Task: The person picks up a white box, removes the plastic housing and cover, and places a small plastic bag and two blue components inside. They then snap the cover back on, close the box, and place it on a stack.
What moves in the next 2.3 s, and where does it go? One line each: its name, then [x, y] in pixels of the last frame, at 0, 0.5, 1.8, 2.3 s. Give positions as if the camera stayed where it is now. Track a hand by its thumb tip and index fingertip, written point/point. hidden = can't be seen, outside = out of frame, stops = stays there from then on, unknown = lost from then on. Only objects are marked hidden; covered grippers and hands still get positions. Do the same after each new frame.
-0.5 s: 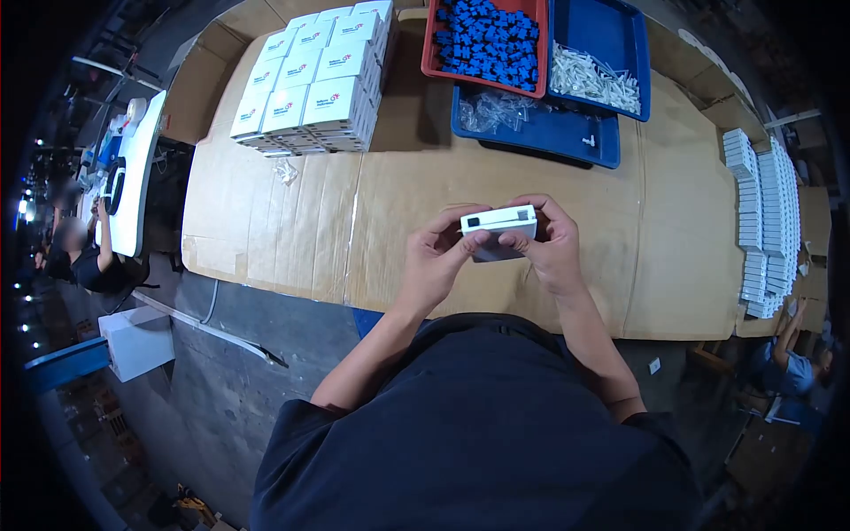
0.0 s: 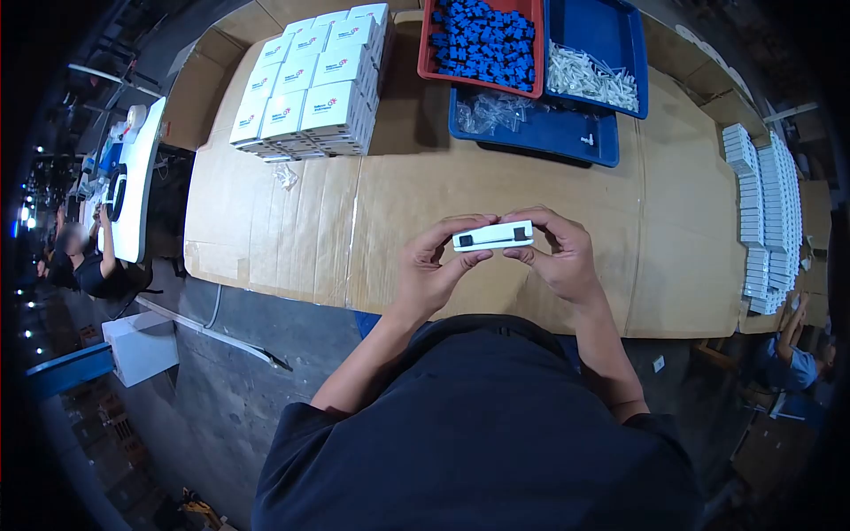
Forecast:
white plastic housing with cover: [493, 238] [494, 243] [486, 223] [498, 221]
left hand: [487, 255]/[484, 223] [486, 258]/[487, 230] [460, 230]/[487, 227] [496, 266]/[479, 220]
right hand: [507, 251]/[508, 221] [507, 252]/[509, 230] [513, 211]/[516, 174] [476, 262]/[514, 188]

